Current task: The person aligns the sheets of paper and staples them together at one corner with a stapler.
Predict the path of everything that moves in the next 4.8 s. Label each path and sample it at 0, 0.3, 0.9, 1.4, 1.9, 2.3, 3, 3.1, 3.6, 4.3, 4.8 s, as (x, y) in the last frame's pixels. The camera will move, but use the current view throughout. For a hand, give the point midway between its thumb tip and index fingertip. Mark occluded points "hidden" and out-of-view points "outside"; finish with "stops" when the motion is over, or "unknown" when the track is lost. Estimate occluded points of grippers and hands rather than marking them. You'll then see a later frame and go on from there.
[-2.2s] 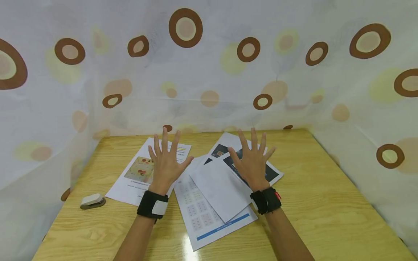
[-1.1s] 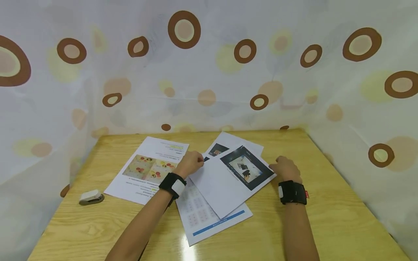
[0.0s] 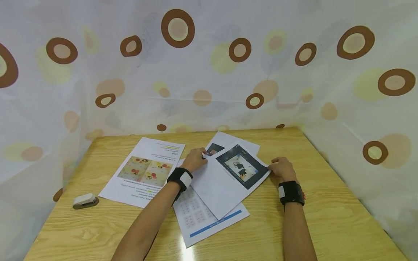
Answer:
sheet with one dark photo: (229, 178) (230, 179) (220, 179) (214, 172) (215, 179) (213, 185) (216, 195) (216, 196) (217, 204) (216, 210) (216, 213)
left hand: (211, 156) (212, 157) (205, 162) (196, 163) (194, 174) (192, 182) (192, 194) (192, 195) (193, 203) (191, 210) (189, 214)
right hand: (272, 164) (268, 160) (253, 154) (244, 163) (248, 164) (247, 167) (246, 176) (246, 178) (247, 182) (246, 189) (245, 191)

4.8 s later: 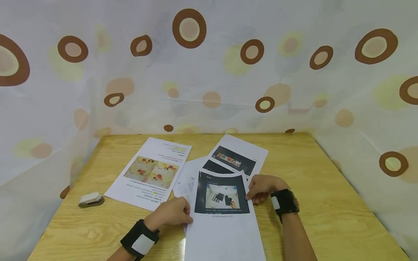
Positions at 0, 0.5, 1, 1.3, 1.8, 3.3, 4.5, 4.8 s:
sheet with two dark screenshots: (226, 164) (226, 164) (226, 164) (226, 164) (227, 165) (227, 163) (247, 142) (249, 137)
left hand: (195, 219) (195, 212) (206, 168) (209, 159) (210, 156) (215, 148) (221, 143) (219, 146)
right hand: (253, 197) (253, 189) (263, 169) (263, 164) (260, 163) (267, 156) (276, 136) (283, 133)

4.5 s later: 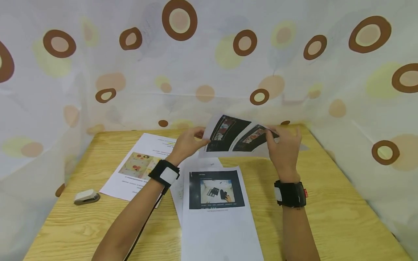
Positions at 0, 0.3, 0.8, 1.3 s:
sheet with two dark screenshots: (239, 136) (240, 130) (239, 128) (238, 125)
left hand: (215, 137) (213, 140) (205, 128) (201, 121)

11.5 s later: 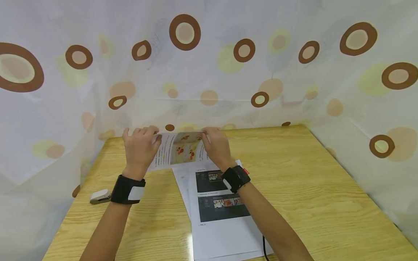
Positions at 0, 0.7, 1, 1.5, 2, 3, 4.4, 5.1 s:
sheet with yellow photos and highlighted text: (185, 148) (199, 136) (206, 131) (210, 141) (220, 166) (233, 188) (230, 192) (217, 179)
left hand: (167, 133) (173, 140) (173, 130) (177, 129) (189, 145) (204, 164) (198, 169) (182, 163)
right hand: (207, 132) (233, 126) (238, 127) (241, 136) (247, 164) (255, 186) (255, 184) (232, 155)

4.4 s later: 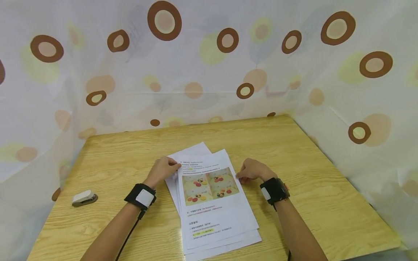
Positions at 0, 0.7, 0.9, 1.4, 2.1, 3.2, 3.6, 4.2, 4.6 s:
sheet with yellow photos and highlighted text: (211, 188) (195, 176) stops
sheet with tables and blue stripe: (173, 185) (173, 185) (173, 185) (161, 171) (171, 151) (173, 134) (171, 130) (168, 125) (173, 121)
left hand: (185, 164) (168, 159) (167, 159) (166, 159) (166, 152) (168, 142) (164, 135) (162, 125) (166, 122)
right hand: (242, 176) (219, 149) (215, 146) (211, 147) (210, 143) (213, 126) (212, 121) (216, 114) (223, 111)

